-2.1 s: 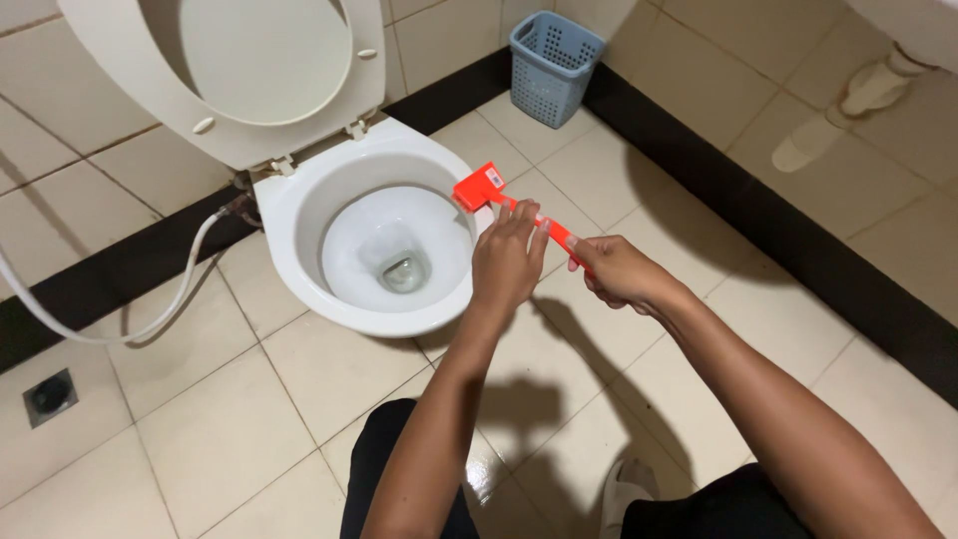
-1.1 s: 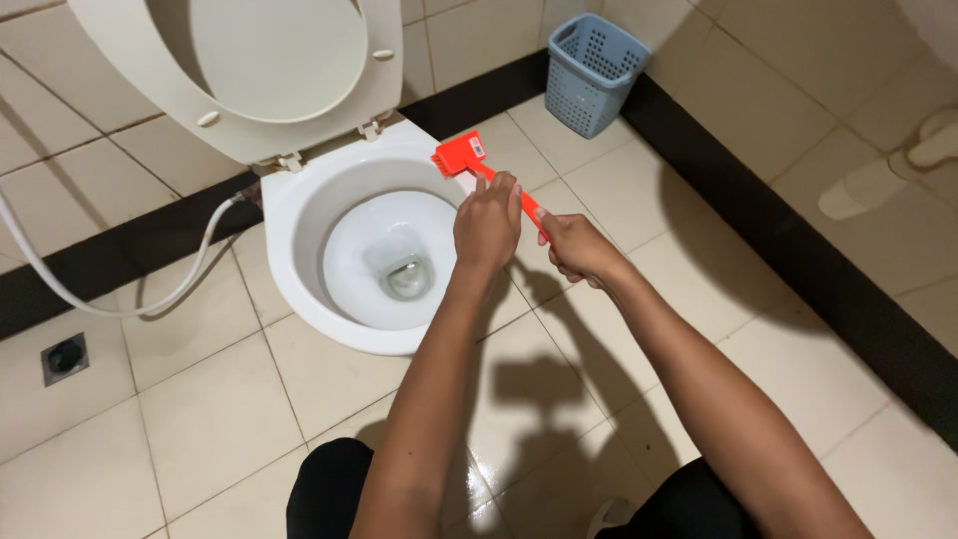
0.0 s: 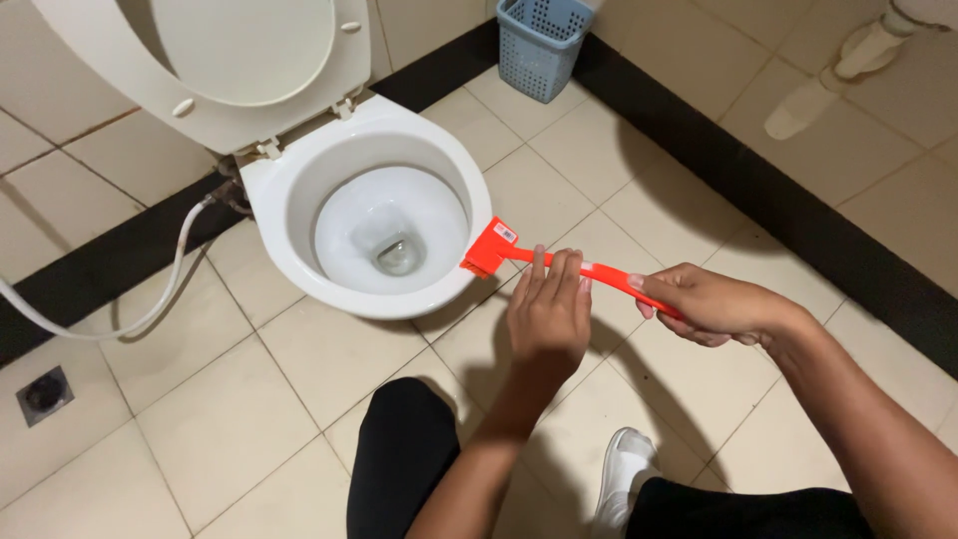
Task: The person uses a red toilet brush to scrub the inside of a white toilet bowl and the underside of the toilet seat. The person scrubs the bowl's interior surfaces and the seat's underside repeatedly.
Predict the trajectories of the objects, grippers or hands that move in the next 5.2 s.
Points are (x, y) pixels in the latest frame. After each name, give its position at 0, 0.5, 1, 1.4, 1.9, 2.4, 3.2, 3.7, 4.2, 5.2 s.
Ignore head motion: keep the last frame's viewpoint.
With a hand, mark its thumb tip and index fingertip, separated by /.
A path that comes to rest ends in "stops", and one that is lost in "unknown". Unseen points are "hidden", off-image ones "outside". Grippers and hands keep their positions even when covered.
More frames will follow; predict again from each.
red toilet brush: (525, 256) (511, 283) (457, 293) (374, 293) (357, 290) (327, 251) (314, 208) (327, 153) (382, 98) (345, 98)
left hand: (585, 285)/(576, 254) (565, 303)/(562, 275) (510, 305)/(505, 279) (424, 299)/(418, 276) (411, 301)/(399, 276) (381, 260)/(369, 241) (353, 215)/(348, 203) (358, 162)/(357, 158) (415, 101)/(411, 102) (391, 95)/(376, 94)
right hand: (631, 281)/(653, 318) (628, 303)/(656, 337) (567, 295)/(600, 325) (471, 287)/(505, 315) (450, 289)/(484, 315) (410, 259)/(437, 292) (383, 222)/(408, 256) (385, 174)/(411, 210) (443, 111)/(466, 142) (417, 91)/(450, 109)

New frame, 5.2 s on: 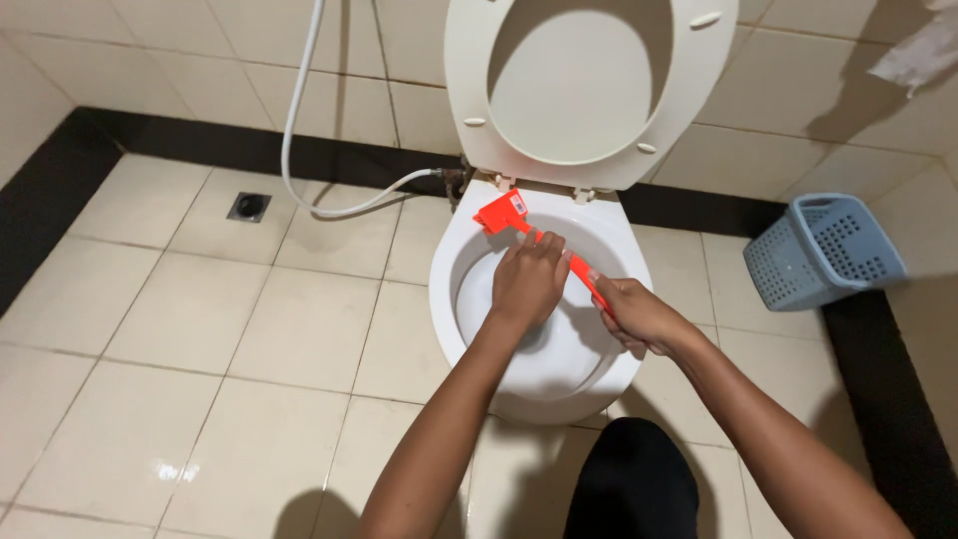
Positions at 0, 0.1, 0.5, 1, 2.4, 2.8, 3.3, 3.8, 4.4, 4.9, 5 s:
red toilet brush: (527, 229) (518, 234) (517, 234) (511, 236) (504, 238) (509, 223) (492, 190) (467, 195) (428, 201) (414, 205) (416, 212)
left hand: (566, 256)/(557, 242) (561, 260)/(551, 249) (564, 264)/(554, 246) (562, 269)/(552, 253) (555, 259)/(544, 244) (538, 241)/(532, 224) (519, 205)/(515, 194) (494, 212)/(489, 200) (465, 229)/(457, 213) (453, 234)/(444, 217) (452, 234)/(443, 221)
right hand: (591, 272)/(606, 309) (587, 275)/(604, 312) (595, 274)/(607, 310) (592, 282)/(610, 318) (586, 266)/(606, 301) (572, 266)/(571, 288) (546, 233)/(547, 260) (521, 235)/(526, 261) (485, 251)/(492, 283) (467, 255)/(475, 293) (467, 257)/(476, 295)

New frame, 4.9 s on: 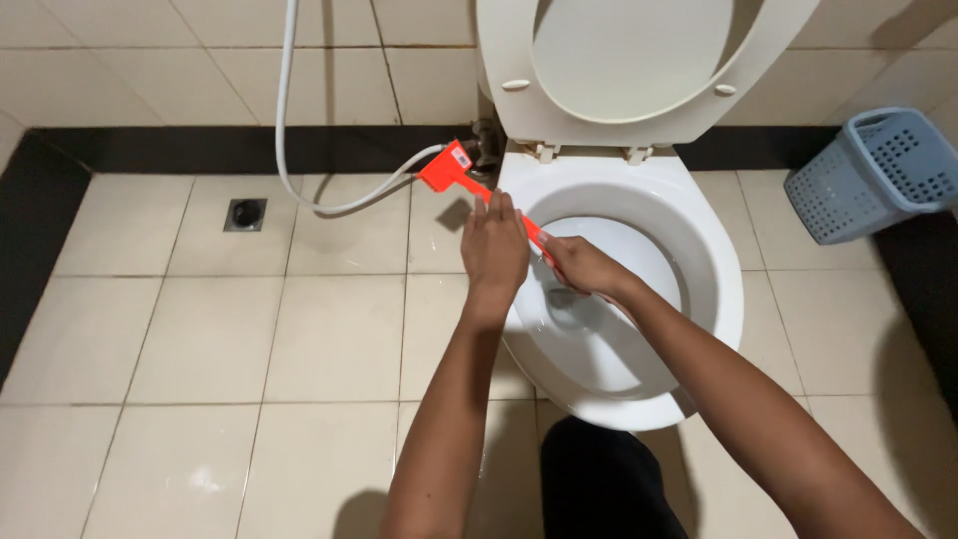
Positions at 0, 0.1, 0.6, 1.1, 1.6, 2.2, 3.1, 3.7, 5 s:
red toilet brush: (473, 187) (476, 194) (486, 204) (500, 224) (538, 243) (675, 206) (645, 188) (632, 203) (672, 215)
left hand: (519, 212)/(503, 195) (518, 213)/(502, 199) (523, 230)/(509, 209) (533, 252)/(522, 230) (573, 280)/(571, 249) (689, 256)/(695, 223) (665, 225)/(663, 198) (652, 237)/(647, 213) (687, 252)/(685, 224)
right hand: (540, 233)/(551, 272) (539, 236)/(552, 273) (545, 253)/(554, 288) (554, 276)/(567, 310) (598, 294)/(609, 335) (705, 283)/(693, 320) (679, 249)/(665, 282) (668, 261)/(665, 300) (699, 272)/(695, 313)

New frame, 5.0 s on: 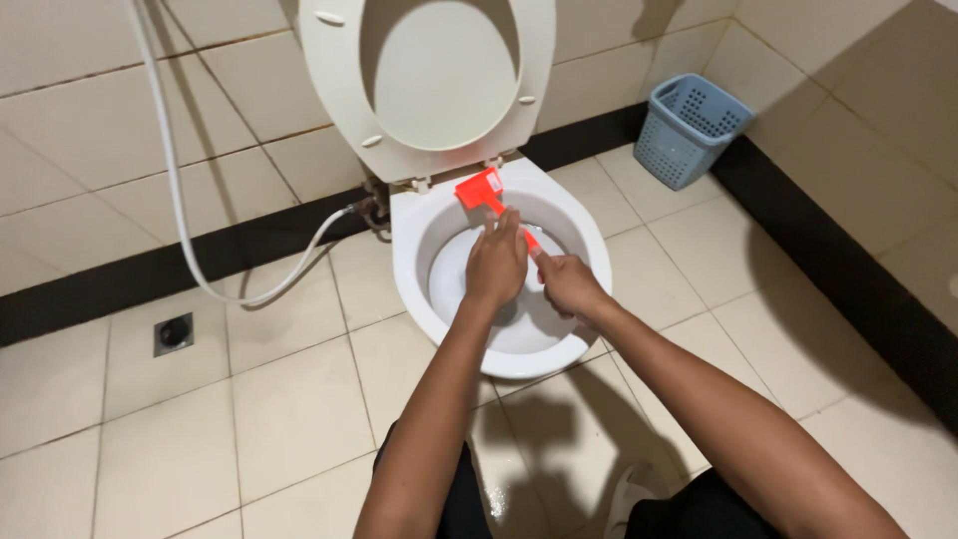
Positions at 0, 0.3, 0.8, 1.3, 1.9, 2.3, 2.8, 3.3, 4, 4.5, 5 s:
red toilet brush: (497, 208) (512, 213) (457, 257) (475, 237) (458, 247) (503, 214) (486, 228) (501, 219) (463, 227) (454, 156) (456, 116)
left hand: (521, 233)/(514, 212) (539, 238)/(530, 218) (494, 281)/(481, 262) (511, 252)/(500, 238) (488, 273)/(476, 252) (527, 242)/(519, 220) (513, 251)/(503, 231) (523, 246)/(516, 223) (494, 252)/(485, 228) (486, 210)/(477, 173) (483, 173)/(475, 139)
right hand: (533, 246)/(544, 280) (552, 252)/(562, 287) (515, 294)/(530, 329) (526, 264)/(538, 300) (503, 287)/(522, 324) (539, 256)/(557, 299) (527, 263)/(540, 300) (537, 259)/(553, 298) (508, 261)/(534, 299) (504, 228)/(507, 263) (492, 199)/(479, 226)

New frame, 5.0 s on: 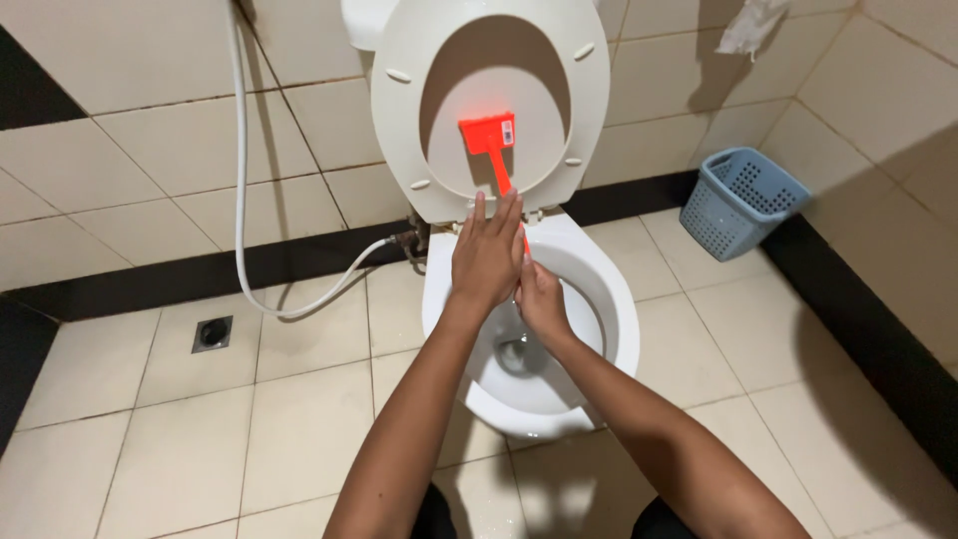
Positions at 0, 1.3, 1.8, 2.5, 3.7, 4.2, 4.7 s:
red toilet brush: (500, 174) (508, 103) (515, 160) (510, 117) (503, 139) (485, 152) (497, 160)
left hand: (520, 233)/(516, 198) (529, 169)/(527, 131) (535, 227)/(533, 191) (526, 184)/(527, 144) (518, 210)/(520, 169) (513, 221)/(506, 179) (519, 230)/(518, 190)
right hand: (526, 258)/(510, 282) (531, 198)/(513, 222) (540, 246)/(527, 272) (530, 208)/(515, 233) (526, 223)/(517, 248) (518, 230)/(511, 251) (526, 241)/(522, 267)

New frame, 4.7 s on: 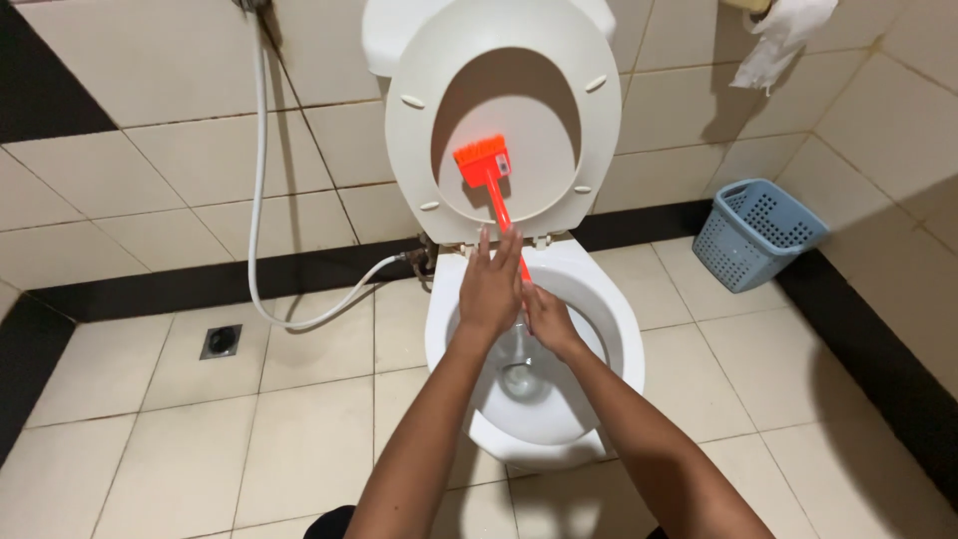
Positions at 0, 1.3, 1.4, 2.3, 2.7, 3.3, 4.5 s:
red toilet brush: (497, 199) (521, 167) (526, 157) (518, 151) (506, 190) (526, 126) (519, 206)
left hand: (518, 273)/(518, 232) (528, 238)/(533, 197) (531, 230)/(538, 186) (532, 224)/(533, 179) (521, 265)/(524, 222) (541, 194)/(544, 155) (548, 267)/(544, 231)
right hand: (526, 283)/(521, 309) (530, 256)/(508, 282) (536, 247)/(515, 272) (537, 239)/(518, 270) (531, 271)/(528, 300) (547, 215)/(535, 251) (564, 276)/(575, 301)

